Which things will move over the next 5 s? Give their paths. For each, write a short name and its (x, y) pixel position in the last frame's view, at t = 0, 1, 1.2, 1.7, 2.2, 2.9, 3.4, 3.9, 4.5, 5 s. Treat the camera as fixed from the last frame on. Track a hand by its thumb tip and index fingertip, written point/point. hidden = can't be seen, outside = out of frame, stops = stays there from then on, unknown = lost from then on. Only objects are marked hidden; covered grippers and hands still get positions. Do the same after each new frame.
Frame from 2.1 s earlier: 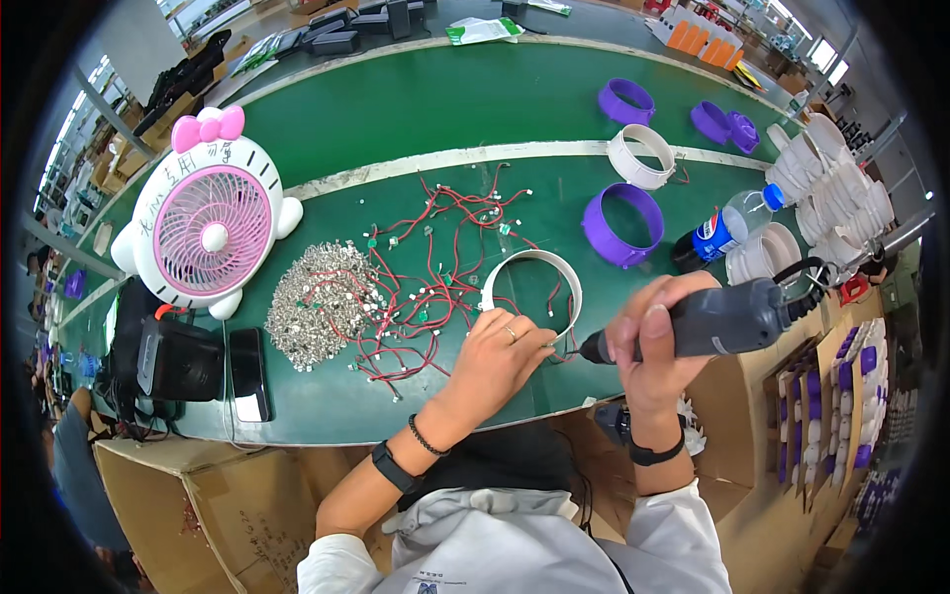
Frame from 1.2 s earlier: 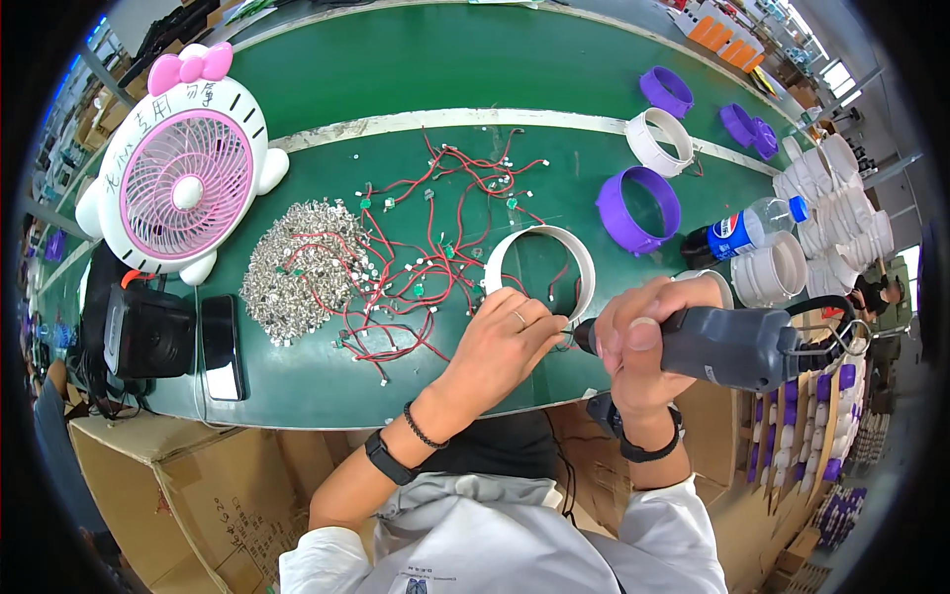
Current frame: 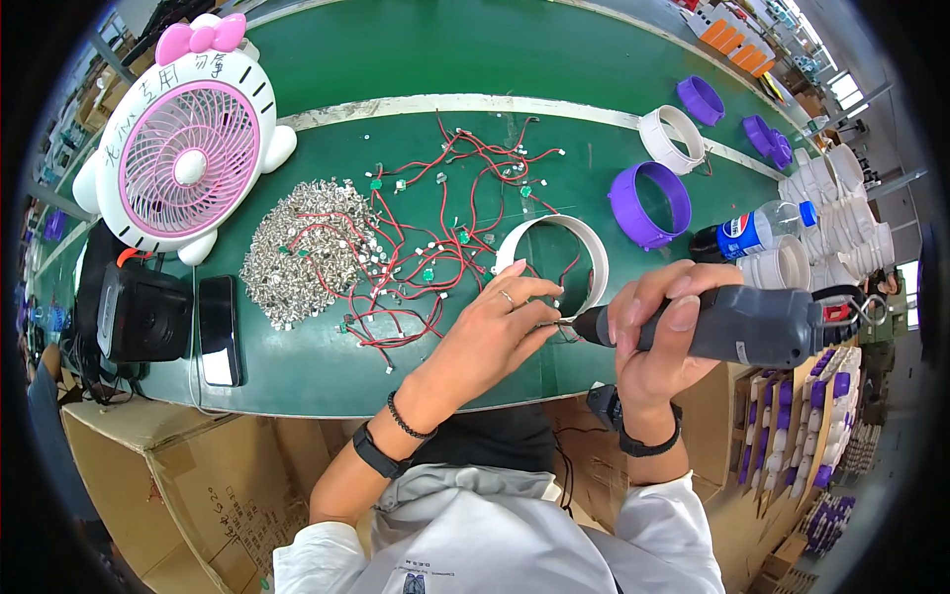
dark gray electric screwdriver: (720, 324) (713, 336) (719, 335) (790, 347) (783, 375) (790, 413) (789, 415) (789, 407) (790, 389) (798, 376)
white plastic ring with red wire: (552, 269) (554, 269) (554, 271) (571, 271) (567, 271) (579, 258) (588, 283) (639, 217) (593, 52) (593, 52)
white plastic ring with red wire: hidden (273, 35) (273, 35) (273, 35) (273, 35) (273, 35) (273, 35) (273, 35) (356, 29) (469, 105)
left hand: (551, 333)/(553, 318) (552, 337)/(559, 320) (551, 336)/(559, 320) (566, 328)/(577, 290) (556, 331)/(572, 311) (546, 281)/(560, 269) (552, 322)/(563, 306) (575, 238)/(621, 224) (425, 28)/(431, 12) (477, 174)/(506, 136)
right hand: (683, 304)/(688, 279) (660, 312)/(681, 290) (669, 313)/(677, 287) (797, 334)/(783, 305) (792, 359)/(783, 334) (789, 396)/(785, 373) (788, 394)/(785, 374) (788, 388)/(785, 370) (794, 381)/(782, 363) (808, 382)/(790, 350)

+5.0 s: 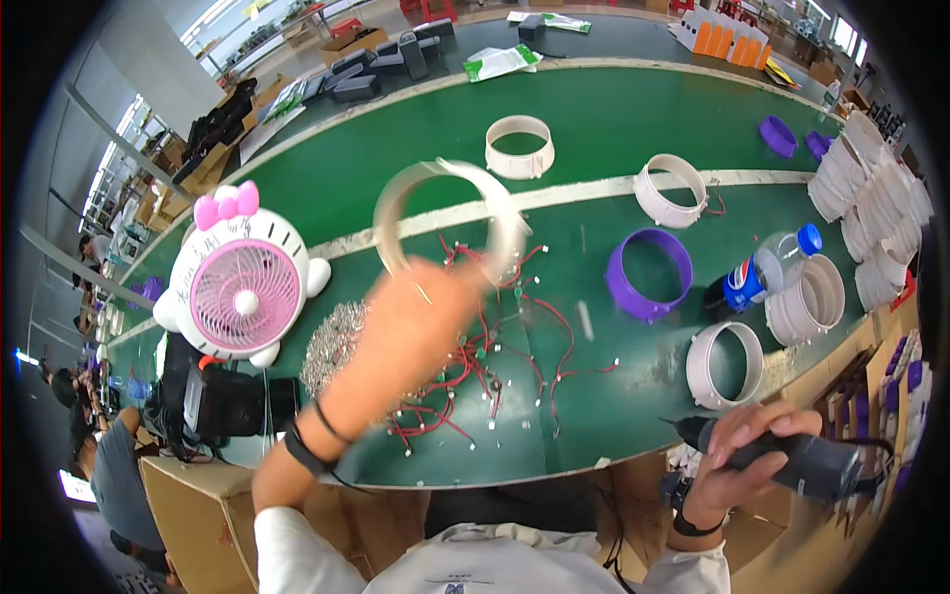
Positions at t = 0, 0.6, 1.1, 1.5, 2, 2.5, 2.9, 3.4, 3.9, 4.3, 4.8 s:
dark gray electric screwdriver: (778, 456) (646, 437) (606, 423) (585, 424) (576, 425) (567, 428) (610, 455) (712, 479) (754, 490) stops
white plastic ring with red wire: (448, 226) (524, 370) (508, 369) (496, 373) (491, 376) (488, 375) (490, 379) (524, 375) (530, 379) (537, 387) (546, 379)
left hand: (453, 296)/(469, 260) (529, 421)/(533, 406) (531, 416)/(535, 404) (535, 415)/(537, 402) (524, 417)/(523, 398) (523, 417)/(520, 403) (527, 414)/(527, 393) (528, 406)/(531, 393) (518, 397)/(532, 387) (528, 389)/(537, 376) (535, 409)/(538, 394)
right hand: (778, 469)/(779, 420) (572, 439)/(597, 393) (521, 416)/(548, 396) (508, 418)/(557, 382) (513, 418)/(550, 376) (489, 410)/(537, 381) (567, 443)/(610, 386) (684, 470)/(707, 419) (731, 473)/(744, 441) (739, 471)/(749, 440) (734, 478)/(750, 444)

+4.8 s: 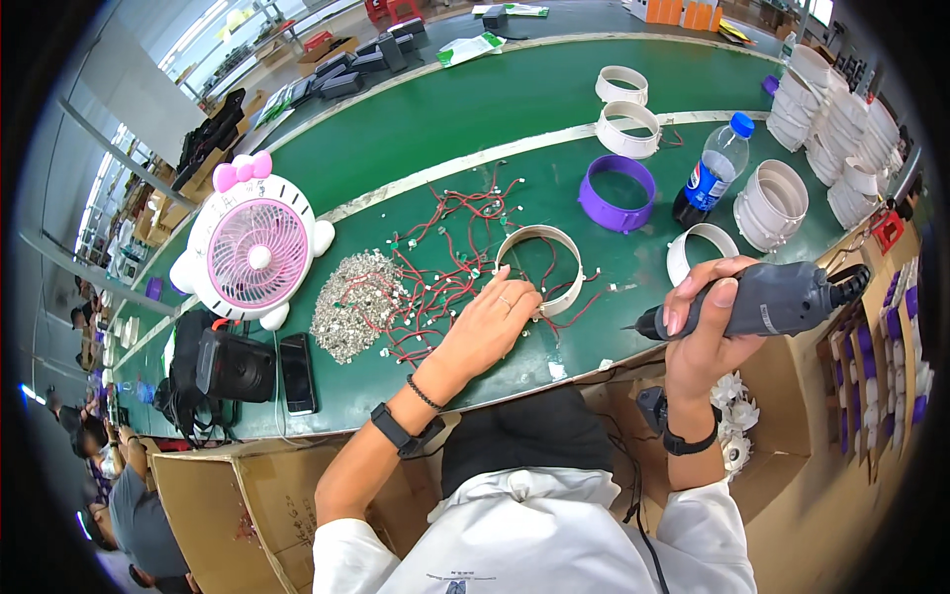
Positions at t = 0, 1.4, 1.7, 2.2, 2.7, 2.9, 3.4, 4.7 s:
dark gray electric screwdriver: (747, 303) (780, 333) (779, 316) (750, 305) (585, 233) (531, 223) (508, 237) (514, 233)
white plastic ring with red wire: (539, 270) (480, 91) stops
white plastic ring with red wire: (628, 129) (628, 129) (618, 123) (493, 251) (475, 277) stops
left hand: (536, 320)/(536, 301) (530, 130)/(526, 104) (633, 145)/(631, 134) (486, 307)/(470, 276) (503, 321)/(501, 305) stops
right hand: (719, 282)/(726, 264) (752, 315)/(762, 300) (756, 301)/(762, 293) (735, 300)/(731, 274) (525, 248)/(554, 218) (479, 235)/(511, 214) (457, 247)/(492, 226) (471, 238)/(500, 215)

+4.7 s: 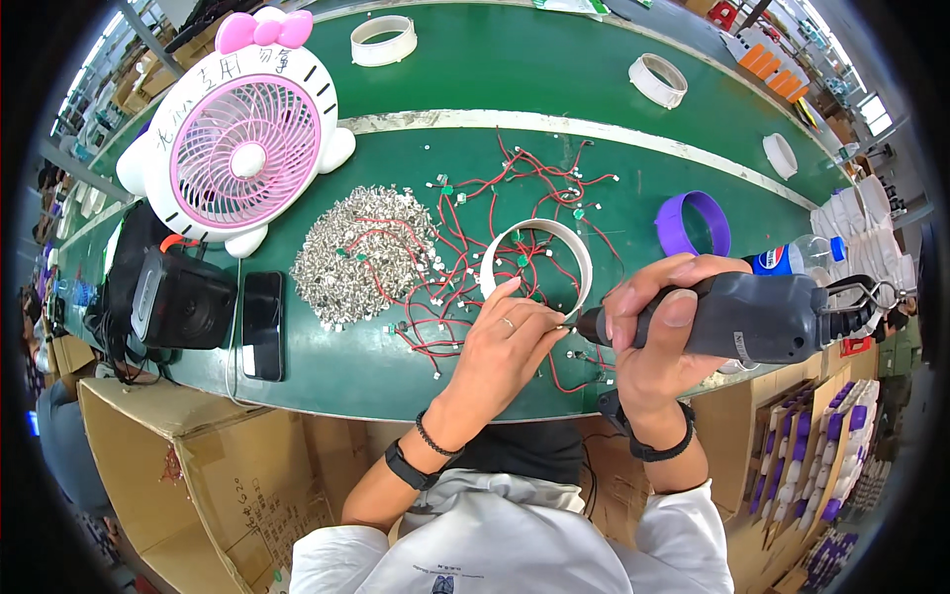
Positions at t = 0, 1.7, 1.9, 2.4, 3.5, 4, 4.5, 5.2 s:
dark gray electric screwdriver: (718, 316) (681, 304) (677, 325) (741, 337) (809, 399) (810, 408) (816, 409) (778, 350)
white plastic ring with red wire: (536, 272) (530, 272) (529, 273) (532, 276) (612, 288) (489, 71) (537, 68) (537, 68)
white plastic ring with red wire: (383, 40) (383, 40) (383, 40) (383, 40) (383, 40) (383, 40) (732, 40) (605, 299)
left hand: (557, 336)/(560, 319) (534, 338)/(541, 318) (533, 337)/(540, 317) (537, 334)/(535, 311) (555, 318)/(567, 300) (465, 89)/(466, 66) (602, 96)/(564, 72) (578, 357)/(584, 330)
right hand: (670, 298)/(686, 268) (596, 293)/(635, 264) (581, 301)/(627, 268) (710, 323)/(713, 262) (808, 382)/(804, 361) (809, 403)/(802, 375) (825, 408)/(813, 382) (753, 346)/(746, 305)

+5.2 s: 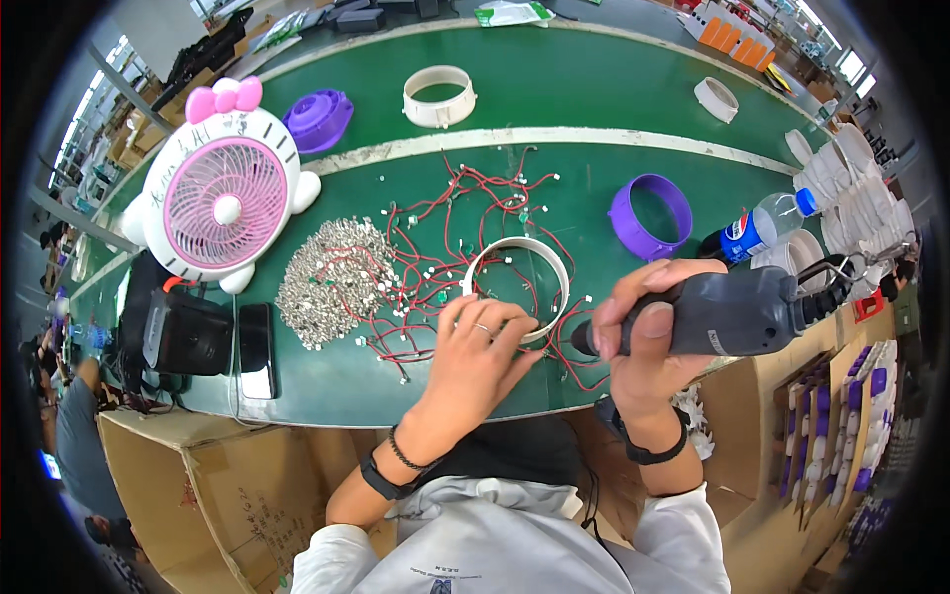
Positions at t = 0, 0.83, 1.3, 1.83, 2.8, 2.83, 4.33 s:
dark gray electric screwdriver: (704, 315) (630, 329) (669, 325) (586, 307) (579, 293) (579, 291) (742, 343)
left hand: (534, 354)/(532, 327) (523, 351)/(522, 334) (523, 340)/(519, 313) (510, 347)/(505, 326) (507, 344)/(508, 327) (507, 344)/(508, 327) (512, 339)/(518, 321)
right hand: (657, 312)/(664, 273) (534, 324)/(582, 283) (654, 326)/(670, 254) (505, 310)/(550, 261) (511, 284)/(544, 252) (514, 283)/(545, 248) (733, 327)/(735, 288)

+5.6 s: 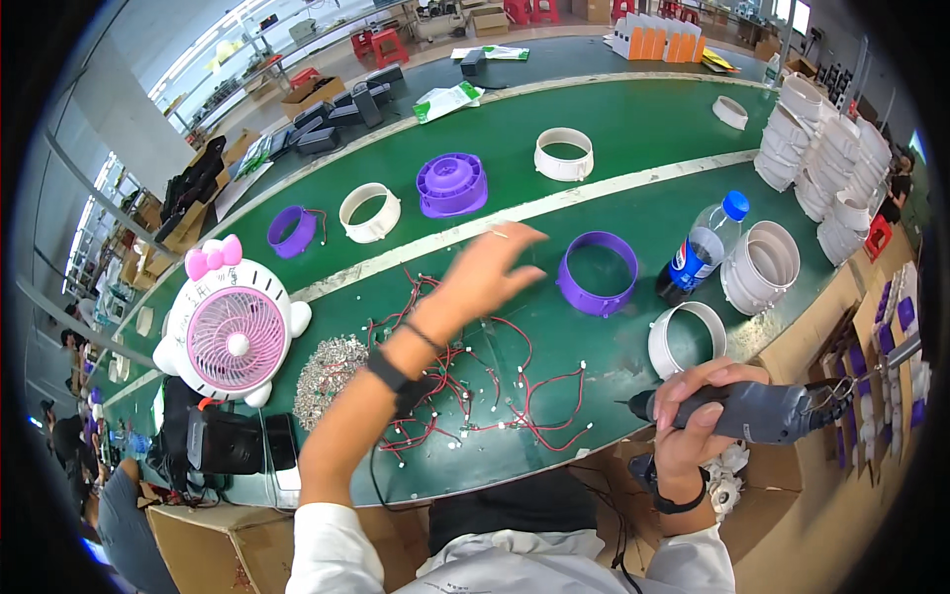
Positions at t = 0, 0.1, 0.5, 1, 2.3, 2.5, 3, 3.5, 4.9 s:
dark gray electric screwdriver: (735, 410) (734, 415) (748, 426) (766, 438) (787, 444) (791, 449) (769, 433) (743, 415) (597, 384)
purple plastic ring: (598, 273) (604, 273) (472, 146) (532, 161) stops
white plastic ring: (687, 342) (687, 342) (687, 342) (687, 342) (654, 220) (672, 215) stops
purple plastic ring with red wire: (292, 232) (292, 232) (292, 232) (292, 232) (292, 232) (292, 232) (348, 201) (467, 283) (533, 362)
left hand: (530, 274)/(533, 239) (576, 297)/(584, 272) (469, 179)/(473, 170) (611, 313)/(628, 274) (625, 255)/(635, 217) (644, 247)/(659, 218) (390, 186)/(376, 176) (467, 335)/(426, 321) (537, 415)/(538, 400)
right hand: (709, 416)/(720, 375) (708, 422)/(720, 380) (723, 431)/(737, 392) (740, 449)/(752, 405) (755, 437)/(775, 413) (768, 446)/(781, 416) (757, 429)/(768, 403) (731, 416)/(738, 376) (544, 378)/(577, 347)

